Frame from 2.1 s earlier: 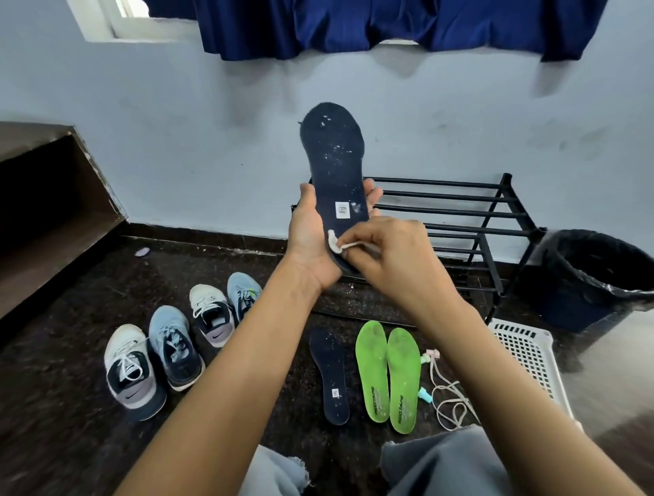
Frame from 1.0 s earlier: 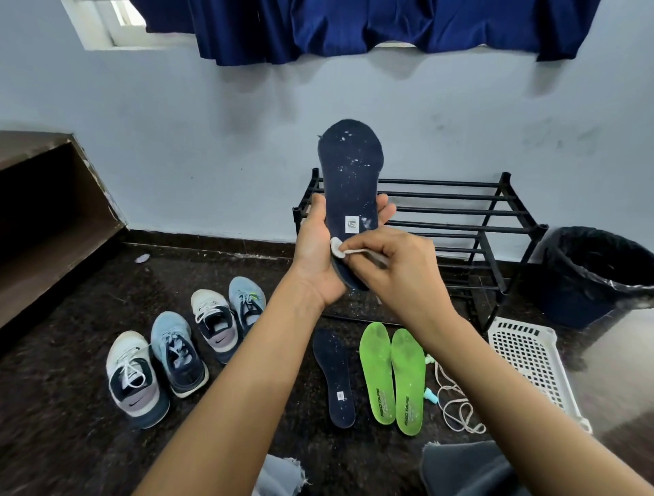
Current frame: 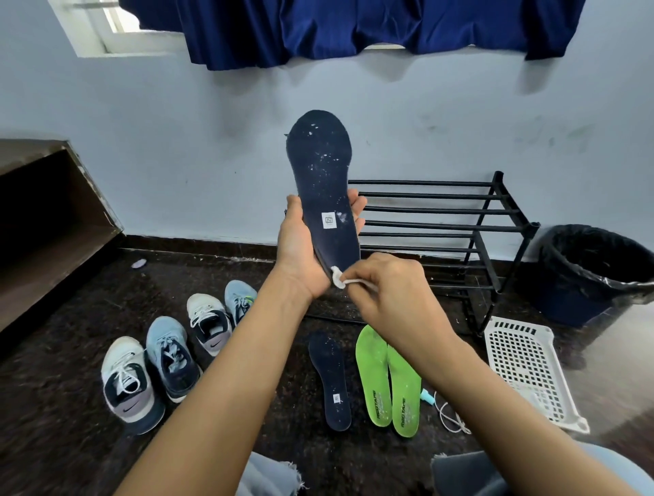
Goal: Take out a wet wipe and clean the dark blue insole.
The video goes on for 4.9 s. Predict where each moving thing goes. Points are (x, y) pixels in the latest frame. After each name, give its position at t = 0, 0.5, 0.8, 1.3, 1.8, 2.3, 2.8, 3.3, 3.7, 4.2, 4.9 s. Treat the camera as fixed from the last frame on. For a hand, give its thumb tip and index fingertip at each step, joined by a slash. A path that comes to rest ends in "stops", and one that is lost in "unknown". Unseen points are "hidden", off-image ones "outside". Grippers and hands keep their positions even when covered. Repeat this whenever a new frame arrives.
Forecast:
dark blue insole: (324, 194) (340, 195) (339, 196) (344, 196) (344, 191) (324, 191) (325, 196) (320, 196) (322, 199) (313, 193) (325, 198)
white wet wipe: (339, 278) (354, 259) (347, 262) (356, 241) (350, 242) (340, 260) (335, 258) (334, 259) (328, 250) (332, 256) (340, 249)
left hand: (298, 194)/(353, 192) (315, 198)/(367, 196) (314, 200)/(366, 198) (318, 194)/(373, 193) (317, 196)/(371, 195) (296, 193)/(352, 190) (297, 194)/(354, 193) (287, 186)/(348, 188) (291, 192)/(352, 195) (286, 190)/(341, 184) (292, 193)/(350, 188)
right hand: (348, 280)/(337, 278) (360, 258)/(354, 262) (353, 264)/(343, 262) (371, 247)/(363, 245) (363, 248)/(351, 243) (348, 264)/(337, 262) (342, 262)/(331, 257) (340, 262)/(331, 260) (335, 252)/(327, 247) (342, 256)/(332, 255) (350, 255)/(339, 253)

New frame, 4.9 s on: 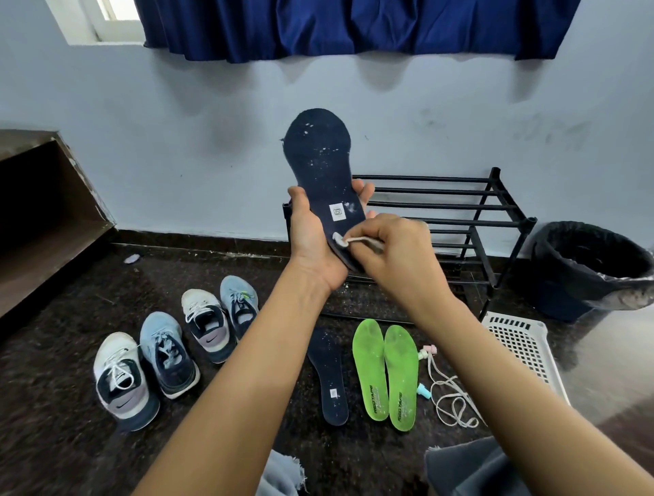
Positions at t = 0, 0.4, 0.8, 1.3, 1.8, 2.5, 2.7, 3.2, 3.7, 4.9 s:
dark blue insole: (327, 188) (302, 174) (304, 188) (307, 197) (304, 197) (307, 202) (315, 201) (325, 209) (325, 210) (319, 203)
white wet wipe: (342, 240) (342, 265) (347, 237) (340, 252) (335, 250) (336, 244) (343, 223) (346, 222) (338, 237) (337, 225)
left hand: (294, 183)/(353, 179) (269, 177)/(324, 163) (288, 165)/(329, 171) (260, 177)/(339, 172) (258, 184)/(337, 168) (257, 185)/(333, 168) (270, 184)/(343, 168) (287, 189)/(359, 192) (280, 188)/(352, 192) (280, 194)/(352, 195)
right hand: (352, 246)/(342, 244) (338, 268)/(334, 269) (356, 240)/(347, 238) (335, 253)/(331, 258) (340, 253)/(331, 255) (343, 245)/(335, 247) (353, 232)/(348, 230) (354, 225)/(346, 225) (345, 240)/(335, 237) (350, 230)/(342, 227)

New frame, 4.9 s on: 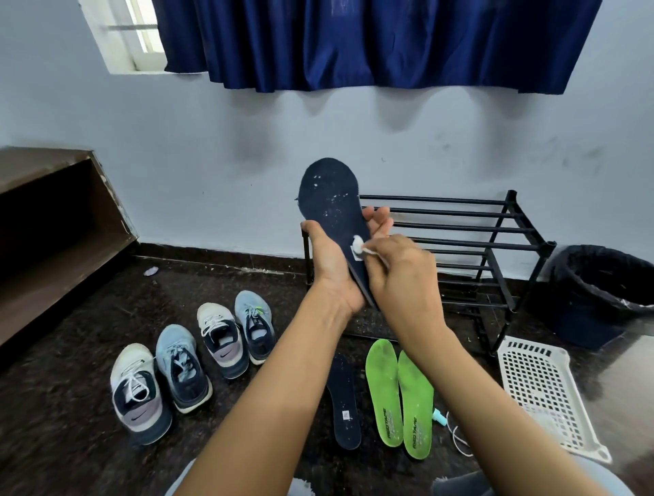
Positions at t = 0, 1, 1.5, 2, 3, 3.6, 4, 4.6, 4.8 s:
dark blue insole: (341, 225) (331, 220) (333, 224) (342, 232) (343, 216) (353, 215) (338, 213) (347, 205) (343, 203)
white wet wipe: (359, 246) (351, 256) (352, 246) (359, 234) (346, 242) (346, 234) (342, 254) (351, 236) (343, 242)
left hand: (305, 216)/(374, 218) (292, 213)/(361, 205) (293, 212)/(362, 205) (305, 216)/(375, 216) (309, 213)/(387, 215) (323, 216)/(402, 222) (299, 206)/(373, 213) (309, 196)/(390, 217) (303, 199)/(384, 213)
right hand: (371, 252)/(363, 249) (364, 263)/(356, 257) (362, 250)/(356, 246) (366, 239)/(362, 235) (354, 244)/(346, 240) (353, 237)/(346, 232) (351, 259)/(341, 250) (358, 243)/(352, 238) (356, 246)/(346, 241)

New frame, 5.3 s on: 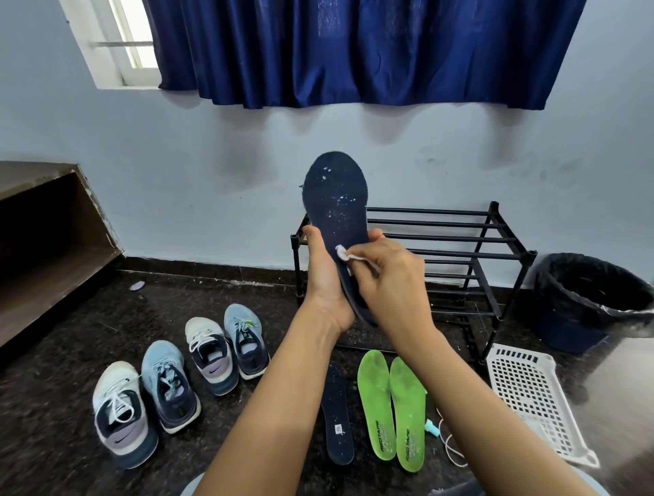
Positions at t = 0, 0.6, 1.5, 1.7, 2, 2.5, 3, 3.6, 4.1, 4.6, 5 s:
dark blue insole: (342, 231) (338, 220) (345, 231) (339, 225) (345, 226) (342, 228) (342, 234) (334, 228) (326, 233) (339, 239) (336, 236)
white wet wipe: (343, 254) (339, 252) (351, 250) (343, 252) (353, 251) (341, 253) (341, 252) (348, 244) (324, 258) (352, 247) (354, 255)
left hand: (308, 220)/(381, 234) (310, 223)/(374, 235) (318, 227)/(382, 239) (315, 228)/(376, 239) (319, 229)/(377, 239) (318, 230)/(373, 230) (315, 231)/(367, 228) (310, 232)/(361, 227) (301, 235)/(353, 228) (314, 233)/(368, 229) (313, 228)/(362, 223)
right hand: (356, 259)/(347, 252) (352, 259)/(341, 251) (361, 255)/(352, 248) (353, 262)/(343, 256) (363, 257)/(354, 250) (352, 262)/(340, 256) (351, 255)/(342, 253) (352, 248)/(347, 245) (332, 266)/(322, 261) (358, 250)/(352, 248) (363, 261)/(356, 257)

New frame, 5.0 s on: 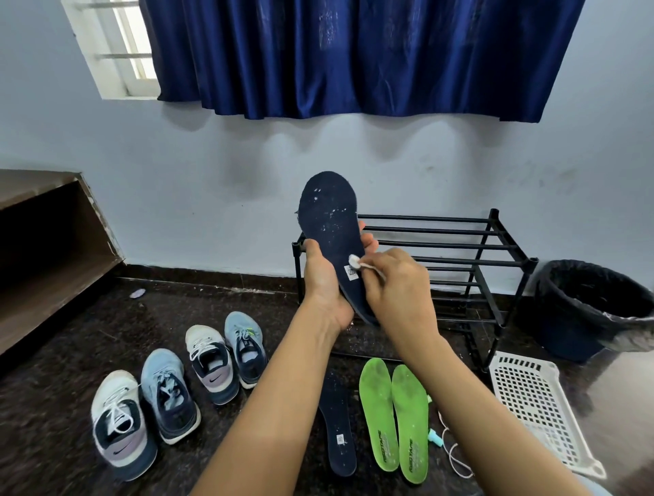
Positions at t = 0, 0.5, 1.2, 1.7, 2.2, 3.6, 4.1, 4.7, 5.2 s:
dark blue insole: (338, 244) (344, 242) (349, 248) (351, 239) (350, 244) (339, 237) (347, 237) (338, 241) (337, 239)
white wet wipe: (357, 263) (360, 252) (364, 253) (361, 251) (388, 257) (343, 267) (349, 252) (337, 277) (335, 269)
left hand: (315, 236)/(364, 231) (321, 237)/(372, 235) (323, 239)/(379, 237) (328, 236)/(381, 235) (330, 222)/(382, 236) (296, 224)/(365, 229) (312, 225)/(376, 236) (302, 227)/(361, 237) (303, 227)/(363, 234)
right hand: (366, 269)/(358, 265) (370, 259)/(364, 256) (375, 257)/(368, 252) (372, 257)/(366, 252) (387, 254)/(387, 259) (353, 271)/(344, 268) (363, 258)/(349, 251) (349, 283)/(333, 280) (345, 274)/(331, 268)

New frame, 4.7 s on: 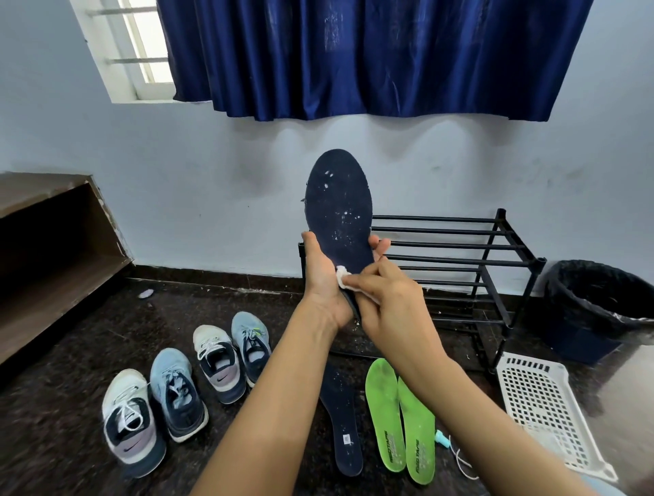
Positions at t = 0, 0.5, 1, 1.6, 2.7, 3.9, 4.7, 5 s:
white wet wipe: (343, 277) (342, 269) (355, 257) (354, 264) (373, 267) (349, 269) (342, 264) (341, 264)
left hand: (309, 227)/(367, 237) (310, 227)/(369, 234) (311, 225)/(376, 231) (313, 219)/(379, 235) (317, 228)/(375, 230) (302, 229)/(369, 230) (317, 231)/(371, 237) (335, 228)/(379, 239)
right hand: (356, 282)/(340, 279) (351, 273)/(338, 268) (354, 261)/(352, 256) (357, 272)/(348, 263) (378, 278)/(371, 267) (356, 274)/(344, 266) (348, 270)/(335, 263) (347, 273)/(334, 264)

